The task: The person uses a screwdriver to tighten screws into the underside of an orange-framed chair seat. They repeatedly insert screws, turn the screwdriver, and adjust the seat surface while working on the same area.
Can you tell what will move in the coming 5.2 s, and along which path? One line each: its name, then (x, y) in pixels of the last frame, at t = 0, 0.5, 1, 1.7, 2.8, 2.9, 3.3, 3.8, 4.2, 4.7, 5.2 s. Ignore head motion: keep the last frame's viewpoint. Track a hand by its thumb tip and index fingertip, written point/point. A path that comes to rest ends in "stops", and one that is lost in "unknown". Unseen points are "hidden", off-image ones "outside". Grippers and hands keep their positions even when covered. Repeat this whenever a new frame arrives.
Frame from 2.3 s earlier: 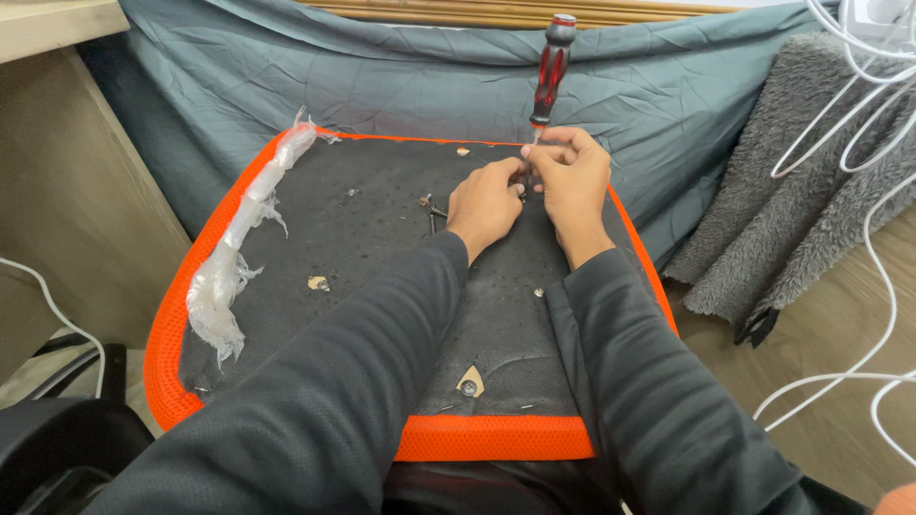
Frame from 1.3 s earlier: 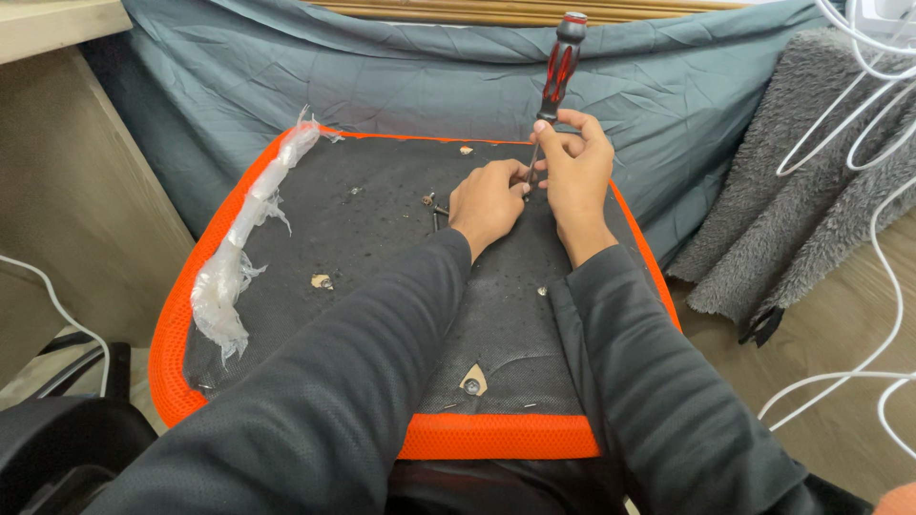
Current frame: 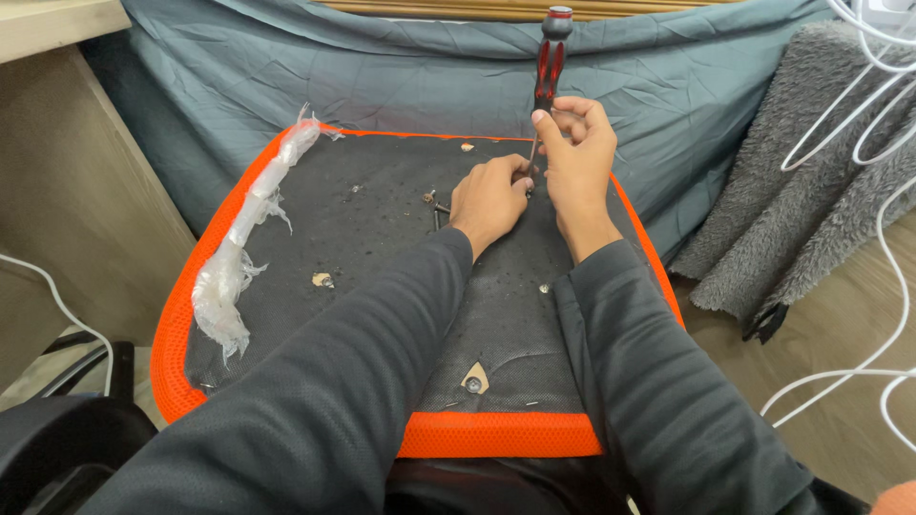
red and black screwdriver: (545, 94) (544, 94) (544, 96) (549, 98) (555, 99) (556, 100) (553, 100) (556, 97) (554, 97) (569, 100) (597, 111)
left hand: (529, 181)/(530, 175) (529, 182)/(528, 172) (528, 182)/(528, 173) (532, 182)/(528, 180) (535, 186)/(529, 181) (532, 182)/(530, 178) (534, 184)/(530, 177) (520, 187)/(531, 165) (524, 188)/(530, 175) (528, 192)/(533, 180) (528, 200)/(528, 169)
right hand: (537, 114)/(554, 105) (536, 114)/(554, 102) (535, 114)/(551, 98) (538, 117)/(558, 101) (538, 117)/(554, 104) (537, 120)/(557, 105) (534, 120)/(554, 103) (538, 120)/(557, 99) (547, 116)/(559, 102) (553, 113)/(564, 98) (575, 123)/(602, 100)

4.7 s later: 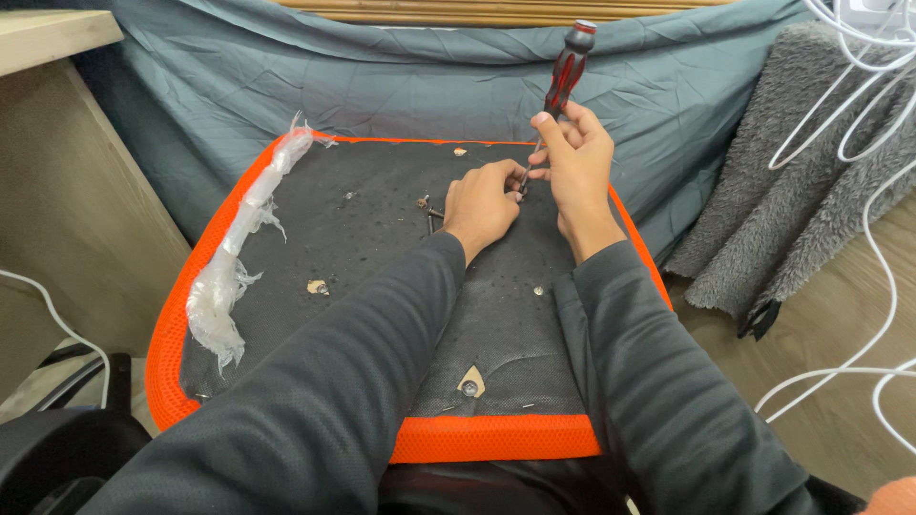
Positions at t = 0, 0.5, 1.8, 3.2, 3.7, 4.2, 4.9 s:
red and black screwdriver: (555, 103) (584, 114) (572, 152) (531, 147) (526, 149) (528, 152) (546, 156)
right hand: (540, 117)/(551, 101) (563, 126)/(589, 103) (593, 112)/(571, 140) (565, 130)/(557, 139) (560, 126)/(549, 141) (565, 129)/(553, 146) (595, 133)/(594, 146)

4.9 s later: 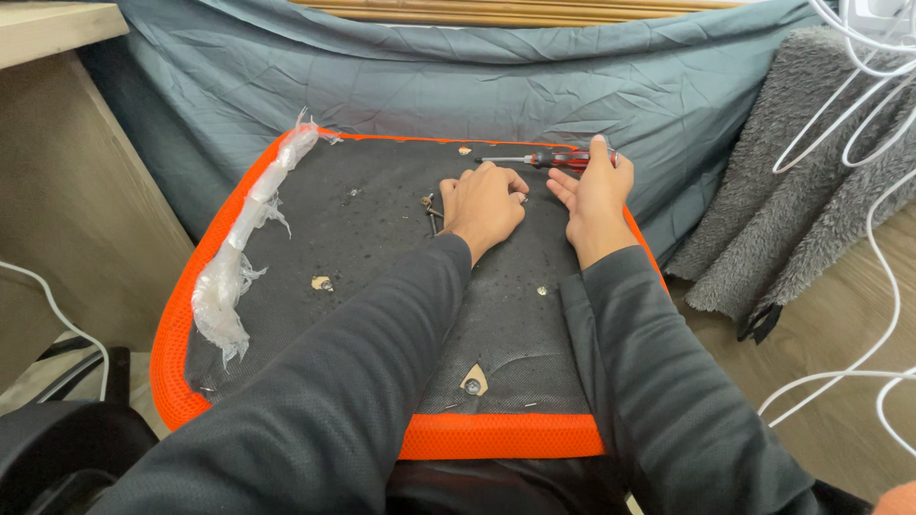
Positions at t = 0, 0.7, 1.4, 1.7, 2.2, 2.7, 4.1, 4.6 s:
red and black screwdriver: (551, 159) (591, 138) (563, 147) (610, 137) (593, 120) (591, 123) (553, 113) (548, 111)
left hand: (519, 201)/(521, 195) (509, 193)/(520, 181) (522, 203)/(517, 176) (519, 198)/(519, 172) (517, 197)/(524, 170) (512, 198)/(523, 169) (530, 183)/(527, 182) (529, 182)/(528, 180)
right hand: (601, 137)/(599, 150) (595, 123)/(639, 112) (528, 133)/(552, 115) (595, 103)/(629, 96) (573, 119)/(585, 119) (567, 124)/(588, 112) (526, 149)/(554, 116) (525, 151)/(547, 126)

